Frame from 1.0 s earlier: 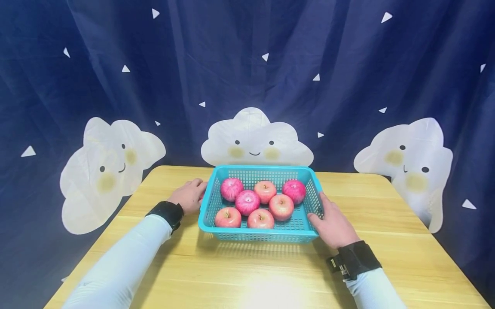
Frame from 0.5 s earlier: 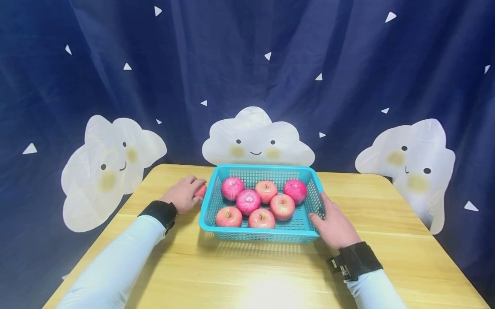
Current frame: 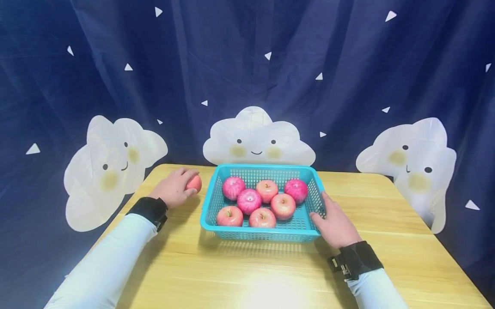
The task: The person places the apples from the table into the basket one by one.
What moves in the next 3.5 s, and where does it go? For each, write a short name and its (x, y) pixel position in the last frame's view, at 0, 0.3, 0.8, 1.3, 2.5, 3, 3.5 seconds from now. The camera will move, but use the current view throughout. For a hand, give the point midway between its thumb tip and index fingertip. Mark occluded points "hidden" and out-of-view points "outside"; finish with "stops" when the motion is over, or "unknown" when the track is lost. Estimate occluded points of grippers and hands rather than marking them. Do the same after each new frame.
red apple: (193, 183) (197, 172) (220, 167) (265, 179) (303, 218) (306, 222) (305, 226)
left hand: (195, 181) (198, 171) (224, 168) (267, 182) (307, 221) (307, 224) (307, 230)

